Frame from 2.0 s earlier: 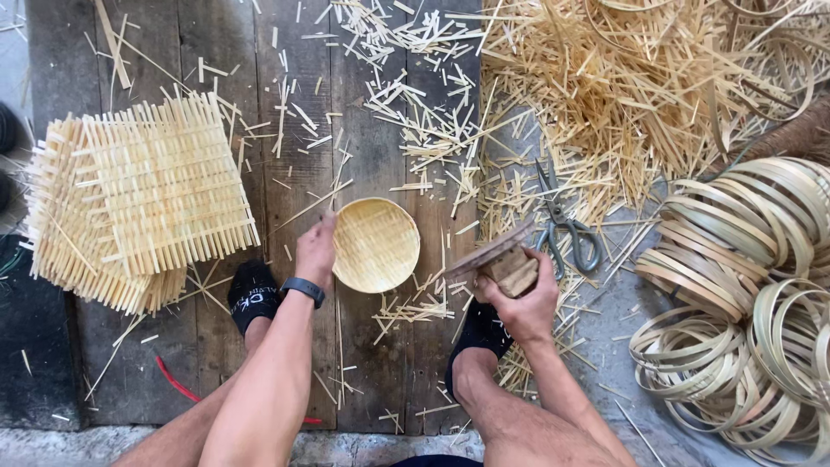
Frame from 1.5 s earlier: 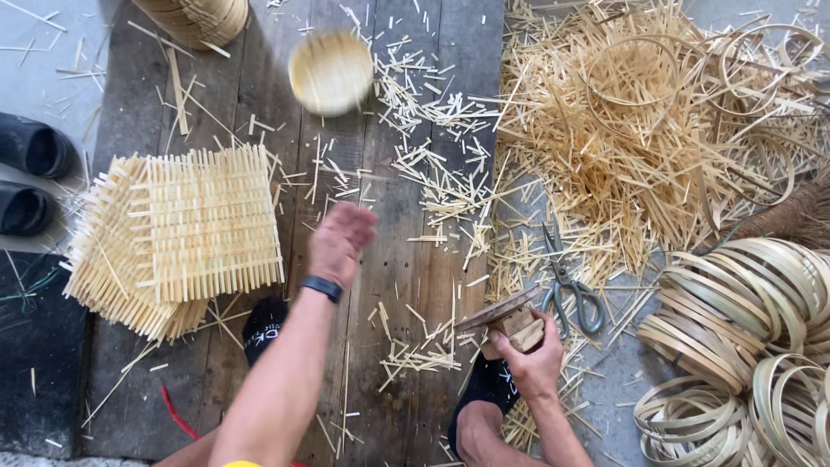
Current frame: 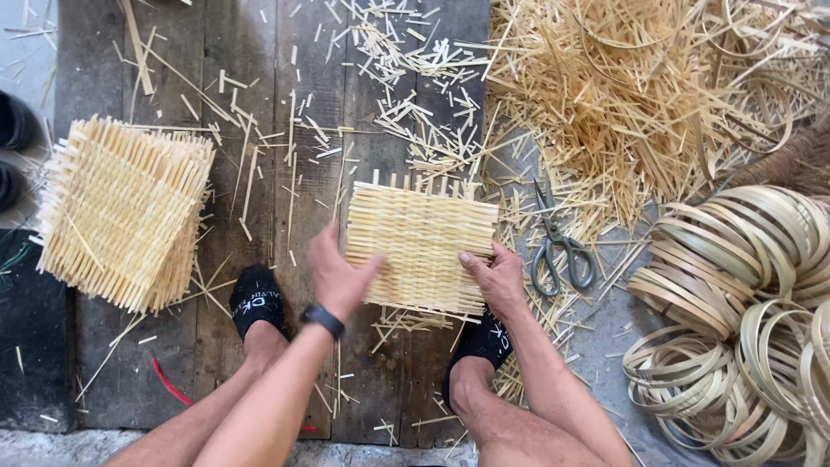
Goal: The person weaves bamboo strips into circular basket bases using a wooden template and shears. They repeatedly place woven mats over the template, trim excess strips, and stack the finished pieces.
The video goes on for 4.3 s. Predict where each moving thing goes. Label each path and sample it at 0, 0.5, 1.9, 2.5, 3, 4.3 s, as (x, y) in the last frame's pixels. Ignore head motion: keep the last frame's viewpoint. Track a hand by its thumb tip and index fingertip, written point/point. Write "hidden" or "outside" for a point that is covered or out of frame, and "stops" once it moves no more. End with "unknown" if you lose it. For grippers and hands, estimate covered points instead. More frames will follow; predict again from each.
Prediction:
thin bamboo ring: hidden hidden (716, 352) (543, 341) (516, 368) (480, 391)
left hand: (374, 261)/(333, 228) (364, 233)/(345, 213) (510, 252)/(513, 226) (458, 289)/(479, 275) (467, 283)/(483, 298) (445, 223)/(465, 318)
right hand: (460, 256)/(465, 243) (532, 250)/(557, 233) (737, 390)/(741, 390) (619, 361)/(620, 331) (581, 294)/(550, 316) (465, 328)/(463, 316)

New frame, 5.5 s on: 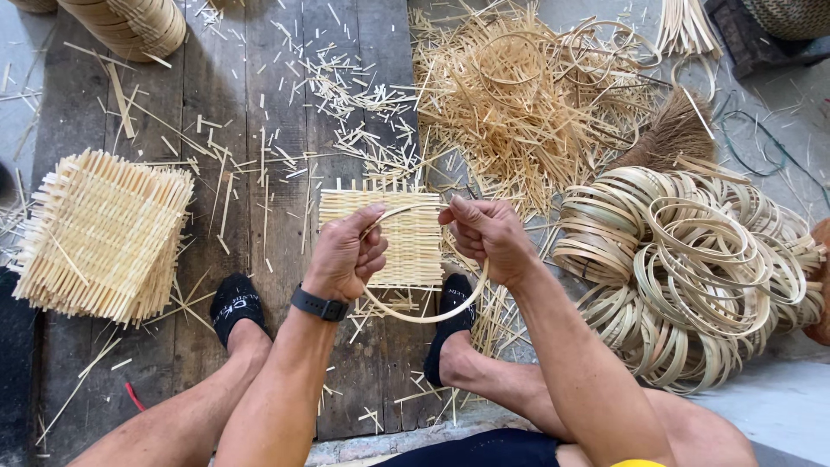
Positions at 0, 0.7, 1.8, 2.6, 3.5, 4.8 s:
thin bamboo ring: (421, 262) (420, 257) (401, 246) (387, 249) (374, 250) (375, 254)
left hand: (375, 207)/(366, 232) (375, 206)/(359, 235) (337, 189)/(369, 214) (340, 204)/(333, 231) (335, 247)/(330, 242) (335, 240)/(325, 236)
right hand: (459, 201)/(443, 225) (466, 197)/(475, 232) (461, 198)/(442, 226) (440, 211)/(439, 242) (418, 239)/(418, 233) (398, 258)/(407, 226)

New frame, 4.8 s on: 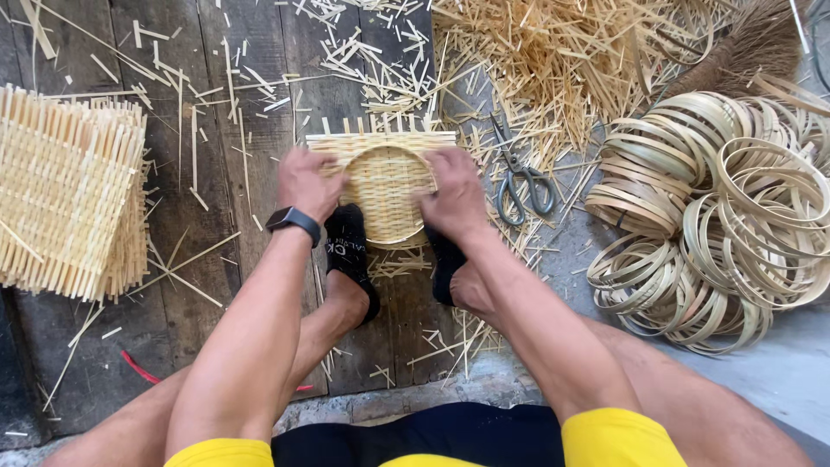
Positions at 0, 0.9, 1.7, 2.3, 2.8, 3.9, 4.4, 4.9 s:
square woven bamboo mat: (385, 185) (387, 134) (427, 184) (427, 136) (424, 104) (415, 113) (429, 104) (440, 111)
thin bamboo ring: (386, 195) (391, 183) (401, 185) (397, 193) (400, 177) (406, 186) (401, 187) (408, 186)
large metal shears: (517, 176) (517, 176) (517, 176) (515, 189) (514, 193) (474, 203) (484, 193) (469, 192)
left hand: (341, 176)/(329, 169) (381, 129)/(381, 134) (397, 178)/(388, 153) (427, 214)/(383, 170) (421, 210)/(417, 163) (417, 222)/(404, 157) (429, 212)/(389, 154) (418, 216)/(404, 154)
right hand: (412, 201)/(425, 163) (392, 129)/(387, 125) (599, 166)/(619, 185) (521, 225)/(542, 206) (501, 226)/(506, 220) (496, 208)/(501, 208) (494, 204)/(512, 200) (479, 209)/(502, 195)

